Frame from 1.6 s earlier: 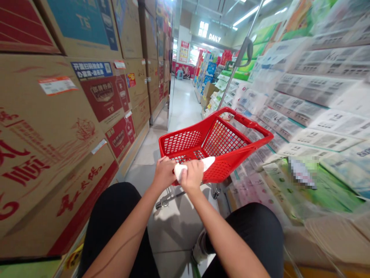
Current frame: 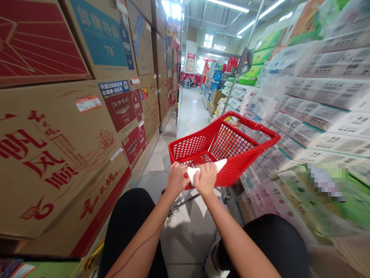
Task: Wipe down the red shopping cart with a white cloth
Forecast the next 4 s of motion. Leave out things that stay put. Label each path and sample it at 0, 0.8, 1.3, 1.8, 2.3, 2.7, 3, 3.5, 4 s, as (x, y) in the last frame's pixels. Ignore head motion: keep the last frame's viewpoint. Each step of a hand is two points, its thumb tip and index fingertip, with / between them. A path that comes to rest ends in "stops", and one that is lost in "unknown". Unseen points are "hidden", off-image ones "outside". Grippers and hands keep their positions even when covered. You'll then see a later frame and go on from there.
white cloth: (205, 169) (199, 172) (240, 162) (210, 170) (201, 173) (238, 158) (230, 162) (233, 164) (197, 176)
left hand: (191, 175)/(187, 178) (187, 176)/(184, 179) (188, 179)/(180, 180) (187, 177)/(180, 179) (191, 175)/(189, 178) (191, 176)/(184, 179) (192, 176)/(184, 178) (190, 178)/(181, 178) (190, 176)/(187, 178)
right hand: (198, 171)/(198, 170) (193, 170)/(194, 172) (232, 164)/(232, 163) (213, 176)/(211, 164) (191, 183)/(195, 167) (235, 158)/(233, 153) (222, 164)/(221, 158) (236, 165)/(234, 160) (189, 180)/(191, 171)

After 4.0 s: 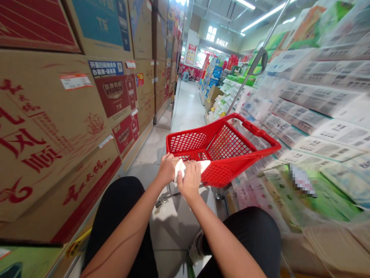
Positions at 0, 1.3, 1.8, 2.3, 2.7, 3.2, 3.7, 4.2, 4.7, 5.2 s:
white cloth: (190, 168) (239, 157) (200, 164) (194, 164) (231, 160) (188, 165) (236, 155) (207, 162) (197, 164) (241, 155)
right hand: (181, 171)/(184, 163) (231, 155)/(230, 159) (201, 163)/(205, 164) (190, 164)/(194, 164) (225, 159)/(229, 160) (179, 168)/(181, 167) (232, 151)/(233, 156) (208, 161)/(210, 162) (194, 161)/(194, 162) (236, 154)/(236, 156)

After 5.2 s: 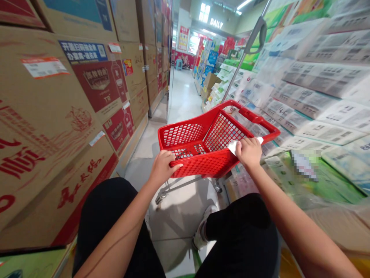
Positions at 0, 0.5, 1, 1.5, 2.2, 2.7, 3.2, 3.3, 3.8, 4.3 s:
red shopping cart: (214, 144) (213, 143) (211, 145) (197, 141) (191, 139) (186, 138) (188, 136) (190, 136) (193, 138) (197, 138)
white cloth: (243, 144) (197, 157) (236, 146) (216, 134) (279, 99) (212, 143) (223, 134) (218, 136) (222, 138) (216, 133)
left hand: (181, 165)/(172, 166) (177, 163)/(173, 164) (161, 150)/(160, 143) (209, 164)/(212, 149) (224, 159)/(217, 154) (192, 148)/(190, 154) (191, 143)/(189, 150) (189, 141)/(186, 148) (178, 137)/(176, 148) (183, 136)/(182, 148)
right hand: (238, 144)/(238, 146) (200, 156)/(201, 157) (233, 143)/(232, 146) (235, 121)/(225, 128) (335, 72)/(317, 79) (210, 136)/(207, 144) (227, 126)/(221, 124) (222, 131)/(214, 124) (218, 119)/(219, 130) (192, 140)/(194, 142)

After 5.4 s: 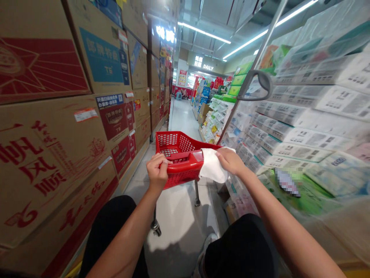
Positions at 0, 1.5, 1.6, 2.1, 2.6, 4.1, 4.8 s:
red shopping cart: (186, 161) (174, 160) (173, 161) (175, 168) (185, 164) (194, 163) (193, 163)
white cloth: (215, 164) hidden (176, 172) (212, 172) (188, 175) (180, 170) (209, 175)
left hand: (167, 159)/(171, 167) (171, 166)/(161, 167) (166, 168)/(156, 168) (153, 169)/(139, 168) (160, 161)/(149, 159) (171, 159)/(160, 157) (171, 157)/(159, 155)

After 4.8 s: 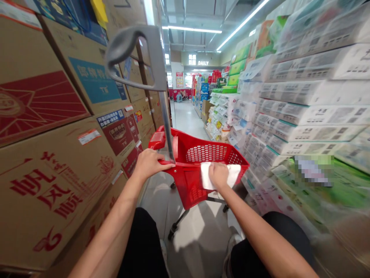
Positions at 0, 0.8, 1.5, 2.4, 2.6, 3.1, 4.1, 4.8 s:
red shopping cart: (198, 166) (196, 168) (189, 167) (191, 169) (197, 167) (187, 168) (197, 167) (191, 167)
white cloth: (219, 175) (227, 175) (232, 176) (224, 174) (189, 176) (224, 179) (191, 177) (220, 189)
left hand: (174, 164)/(162, 164) (168, 165)/(156, 165) (161, 162)/(150, 165) (165, 163)/(153, 166) (171, 164)/(160, 166) (158, 163)/(147, 166) (168, 162)/(159, 165) (154, 156)/(137, 147)
right hand: (213, 164)/(212, 168) (222, 166)/(222, 171) (234, 166)/(233, 171) (221, 165)/(220, 169) (192, 165)/(191, 170) (225, 168)/(224, 173) (192, 166)/(192, 170) (223, 183)/(225, 186)

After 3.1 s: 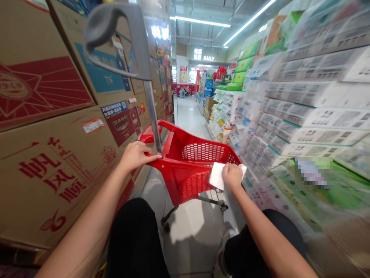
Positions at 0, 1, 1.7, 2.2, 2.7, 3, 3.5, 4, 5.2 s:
red shopping cart: (190, 162) (199, 162) (193, 162) (189, 162) (189, 162) (187, 164) (189, 164) stops
white cloth: (224, 175) (192, 171) (219, 185) (200, 199) (197, 201) (200, 204) (191, 205) (194, 205) (198, 204)
left hand: (161, 155)/(150, 158) (171, 155)/(162, 158) (157, 149)/(141, 139) unknown
right hand: (226, 165)/(225, 170) (194, 161)/(193, 165) (224, 179)/(225, 182) (202, 202)/(208, 198) (179, 208)/(184, 204) (198, 205)/(204, 202) (186, 208)/(191, 205) (184, 210)/(189, 207) (196, 206)/(202, 203)

